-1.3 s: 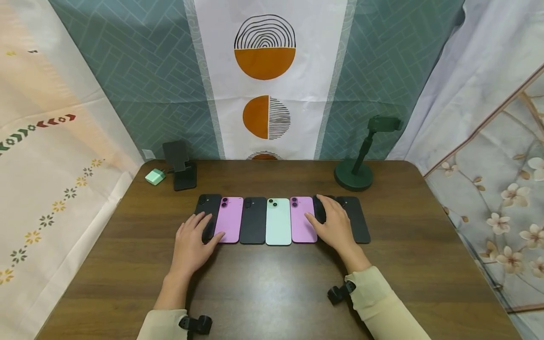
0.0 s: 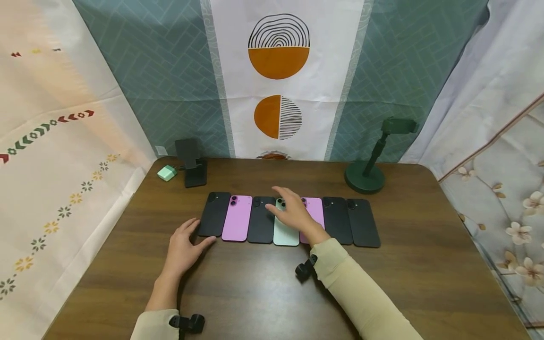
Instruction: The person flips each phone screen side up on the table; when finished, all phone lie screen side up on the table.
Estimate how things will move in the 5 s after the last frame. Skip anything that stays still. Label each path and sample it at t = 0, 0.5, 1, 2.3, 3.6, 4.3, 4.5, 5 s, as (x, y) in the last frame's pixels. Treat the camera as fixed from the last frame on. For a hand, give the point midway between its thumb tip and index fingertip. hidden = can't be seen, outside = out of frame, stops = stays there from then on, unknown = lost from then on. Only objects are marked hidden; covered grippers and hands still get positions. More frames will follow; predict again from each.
right hand: (267, 197) (252, 195) (237, 196) (223, 197) (223, 197) stops

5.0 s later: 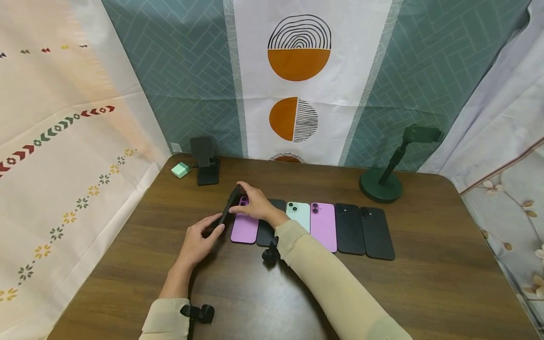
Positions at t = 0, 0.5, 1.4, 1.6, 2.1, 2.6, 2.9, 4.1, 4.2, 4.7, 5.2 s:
left hand: (220, 221) (218, 219) (208, 215) (204, 214) (204, 218) (203, 223) (205, 224) (208, 227) (209, 227) (213, 222) (237, 229)
right hand: (231, 196) (230, 194) (228, 194) (228, 194) (228, 196) (227, 197) (226, 197) (227, 199) (227, 199) (238, 195) (247, 196)

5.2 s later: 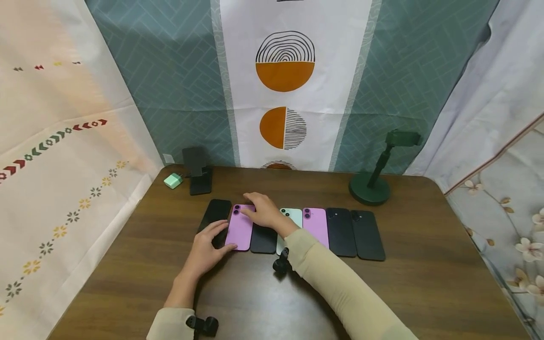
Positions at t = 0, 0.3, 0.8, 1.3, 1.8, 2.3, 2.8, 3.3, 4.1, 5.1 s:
pink phone: (241, 228) (241, 228) (241, 228) (240, 227) (239, 226) (238, 223) (238, 222) (240, 218) (238, 216) (235, 219)

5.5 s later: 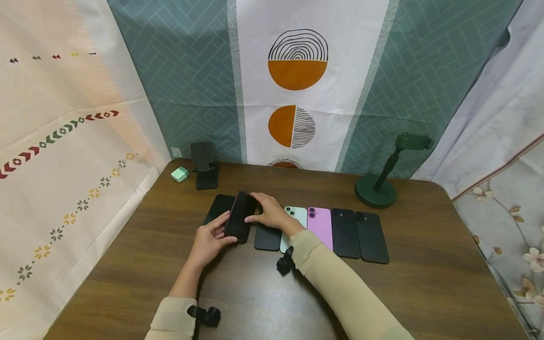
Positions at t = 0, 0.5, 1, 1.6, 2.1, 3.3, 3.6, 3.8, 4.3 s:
left hand: (230, 226) (232, 231) (232, 232) (238, 228) (255, 232) (273, 236) (271, 235) stops
right hand: (244, 207) (247, 207) (247, 208) (249, 205) (263, 200) (277, 210) stops

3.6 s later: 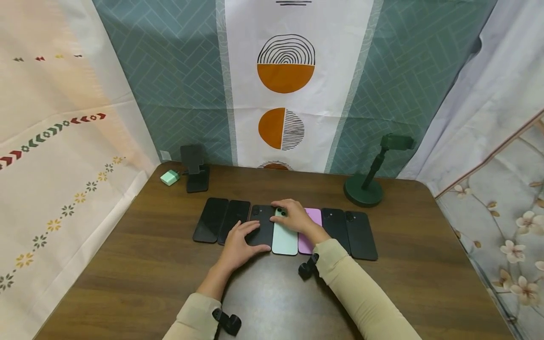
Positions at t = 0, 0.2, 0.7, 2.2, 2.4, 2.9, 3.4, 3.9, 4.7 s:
left hand: (262, 236) (262, 238) (260, 238) (263, 233) (264, 233) (262, 232) (260, 231) (253, 231) (251, 237)

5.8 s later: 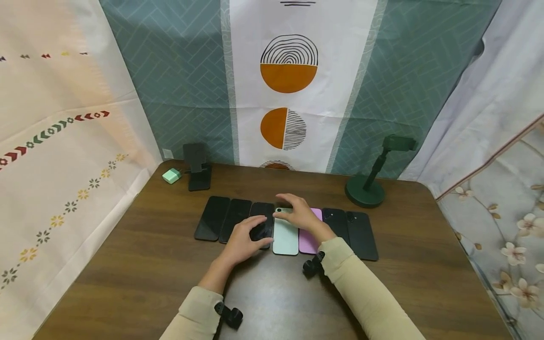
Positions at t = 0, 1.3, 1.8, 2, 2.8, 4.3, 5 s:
left hand: (267, 230) (292, 241) (293, 241) (293, 240) (293, 236) (290, 228) (283, 233)
right hand: (272, 206) (291, 213) (292, 213) (291, 213) (293, 212) (287, 211) (289, 214)

